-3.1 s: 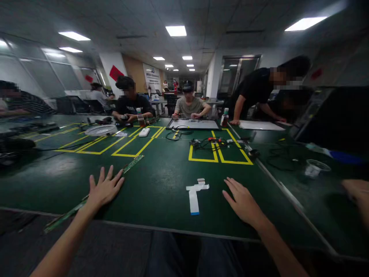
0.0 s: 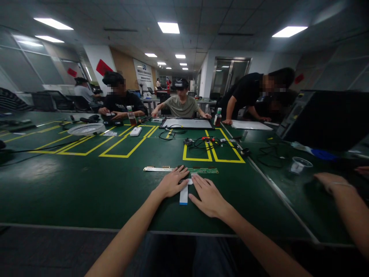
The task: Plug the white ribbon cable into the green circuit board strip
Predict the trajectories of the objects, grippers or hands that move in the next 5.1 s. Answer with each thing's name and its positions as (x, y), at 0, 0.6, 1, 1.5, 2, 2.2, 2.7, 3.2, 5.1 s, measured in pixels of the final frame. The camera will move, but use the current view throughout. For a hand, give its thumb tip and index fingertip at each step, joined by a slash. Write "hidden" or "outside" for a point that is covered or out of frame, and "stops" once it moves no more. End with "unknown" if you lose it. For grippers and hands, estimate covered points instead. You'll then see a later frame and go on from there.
green circuit board strip: (181, 170) (181, 170) (181, 170) (181, 170) (181, 170) (182, 170) (182, 169) (182, 169) (42, 197)
white ribbon cable: (186, 189) (186, 189) (186, 188) (186, 188) (187, 188) (188, 188) (186, 186) (187, 187) (76, 189)
left hand: (189, 181)/(191, 172) (189, 181)/(191, 172) (188, 181)/(191, 172) (189, 181)/(191, 172) (189, 183)/(194, 173) (190, 182)/(191, 172) (189, 177)/(191, 172) (194, 182)/(200, 174) (79, 180)/(77, 179)

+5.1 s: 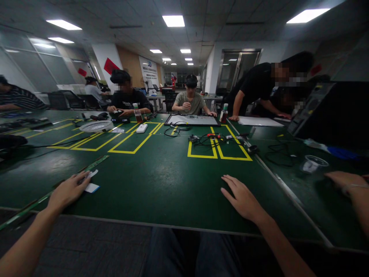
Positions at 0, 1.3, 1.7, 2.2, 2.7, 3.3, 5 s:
white ribbon cable: (89, 182) (91, 183) (93, 182) (98, 184) (136, 181) (188, 189) (186, 187)
left hand: (91, 174)/(90, 172) (90, 179)/(88, 177) (90, 181)/(92, 177) (97, 182)/(99, 176) (137, 180)/(140, 170) (191, 191)/(198, 178) (90, 179)/(90, 175)

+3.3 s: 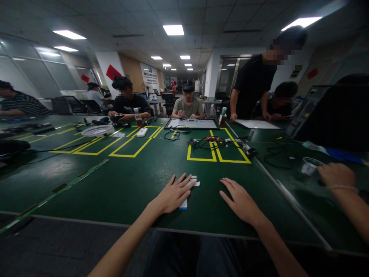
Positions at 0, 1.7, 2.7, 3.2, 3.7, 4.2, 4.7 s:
green circuit board strip: (59, 192) (62, 192) (176, 167) (184, 168) stops
left hand: (189, 193)/(197, 181) (90, 183)/(89, 179) (186, 176)/(187, 168) (192, 179)/(193, 170) stops
right hand: (221, 192)/(220, 180) (221, 192)/(220, 180) (221, 192)/(220, 180) (221, 192)/(220, 180) (192, 201)/(191, 183) (195, 198)/(195, 182) (192, 193)/(194, 177)

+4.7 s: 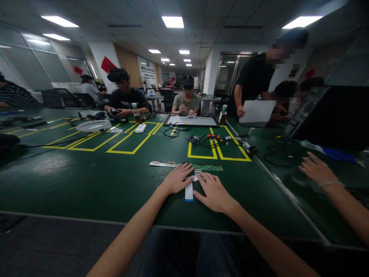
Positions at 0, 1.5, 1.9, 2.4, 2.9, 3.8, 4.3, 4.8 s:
green circuit board strip: (186, 166) (186, 166) (185, 166) (186, 167) (186, 167) (133, 170) (53, 190) (50, 192)
white ribbon cable: (190, 186) (191, 185) (191, 184) (190, 186) (190, 186) (151, 177) (83, 185) (80, 185)
left hand: (195, 178)/(195, 168) (193, 178)/(195, 169) (193, 178)/(196, 169) (193, 177)/(195, 170) (197, 181)/(203, 176) (153, 172)/(155, 166) (82, 180)/(81, 176) (78, 184)/(79, 178)
right hand: (194, 191)/(196, 175) (193, 189)/(197, 172) (194, 188)/(197, 171) (202, 187)/(201, 174) (214, 189)/(210, 179) stops

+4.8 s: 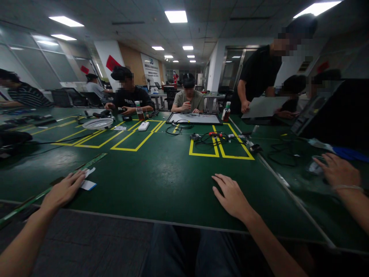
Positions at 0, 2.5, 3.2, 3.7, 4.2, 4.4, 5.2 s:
green circuit board strip: (58, 186) (47, 189) (47, 189) (47, 189) (47, 189) (47, 189) (69, 182)
white ribbon cable: (86, 180) (101, 178) (168, 176) (192, 178) stops
left hand: (84, 179)/(85, 174) (102, 176)/(100, 169) (174, 182)/(175, 169) (198, 183)/(202, 172) (187, 172)/(192, 166) (140, 157)/(143, 157) (99, 175)/(93, 174)

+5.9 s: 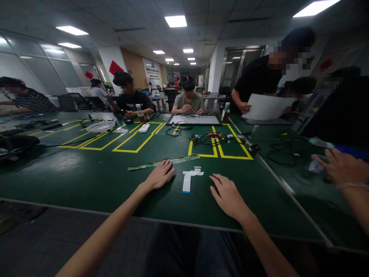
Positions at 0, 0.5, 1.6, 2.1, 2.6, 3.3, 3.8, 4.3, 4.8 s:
green circuit board strip: (164, 162) (190, 161) (184, 163) stops
left hand: (174, 169)/(172, 162) (197, 167)/(196, 163) (194, 174)/(195, 166) stops
right hand: (212, 187)/(209, 177) (212, 187)/(209, 177) (193, 186)/(194, 173) (192, 186)/(195, 171) stops

